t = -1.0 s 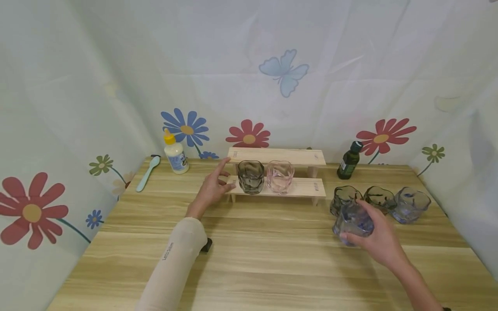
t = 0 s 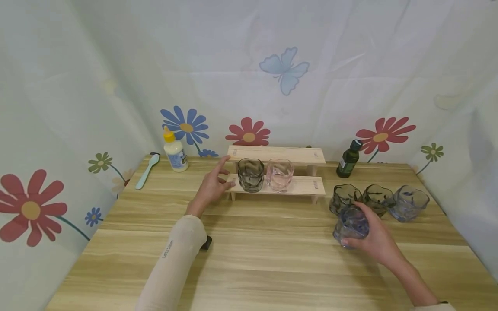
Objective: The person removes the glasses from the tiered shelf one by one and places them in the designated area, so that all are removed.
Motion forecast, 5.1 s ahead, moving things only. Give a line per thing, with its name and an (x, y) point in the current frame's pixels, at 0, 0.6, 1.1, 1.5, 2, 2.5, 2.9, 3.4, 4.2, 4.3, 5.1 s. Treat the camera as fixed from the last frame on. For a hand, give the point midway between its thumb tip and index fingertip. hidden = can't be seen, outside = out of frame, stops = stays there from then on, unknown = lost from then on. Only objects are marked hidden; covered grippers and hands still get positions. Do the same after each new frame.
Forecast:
pink translucent glass: (280, 175) (280, 175) (280, 175) (280, 175) (280, 175) (279, 175) (279, 174) (279, 175) (303, 171) (310, 172) (355, 184)
right hand: (341, 220) (342, 215) (326, 191) (296, 174) (276, 171) (269, 171) (268, 172) (268, 173) (293, 168) (299, 169) (341, 179)

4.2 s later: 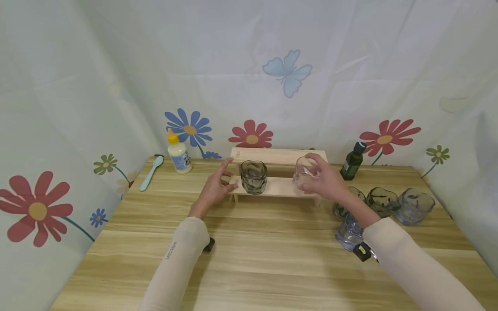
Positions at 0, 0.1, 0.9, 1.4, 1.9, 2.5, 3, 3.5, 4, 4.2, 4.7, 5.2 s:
pink translucent glass: (306, 174) (313, 174) (359, 187) (381, 197) (398, 210) (398, 222) (396, 228) (391, 231) stops
right hand: (296, 170) (302, 171) (344, 181) (366, 189) (384, 202) (386, 216) (382, 223) (378, 225) (379, 226) (383, 223) (383, 192) (322, 172)

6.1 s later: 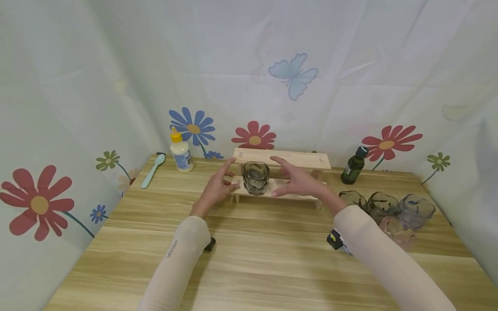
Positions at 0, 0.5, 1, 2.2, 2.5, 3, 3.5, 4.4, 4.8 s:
dark smoky glass: (256, 178) (256, 178) (255, 177) (261, 178) (270, 178) (292, 178) (316, 180) (369, 189) (391, 196)
right hand: (266, 173) (252, 175) (246, 175) (252, 176) (262, 177) (283, 176) (306, 176) (357, 182) (379, 188)

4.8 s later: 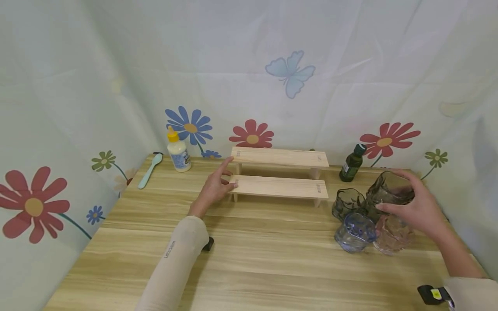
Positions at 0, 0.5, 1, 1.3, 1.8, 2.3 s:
dark smoky glass: (390, 194) (421, 203) (443, 215) (446, 225) (436, 234) (429, 235)
right hand: (377, 186) (408, 194) (433, 205) (437, 213) (422, 223) (414, 225)

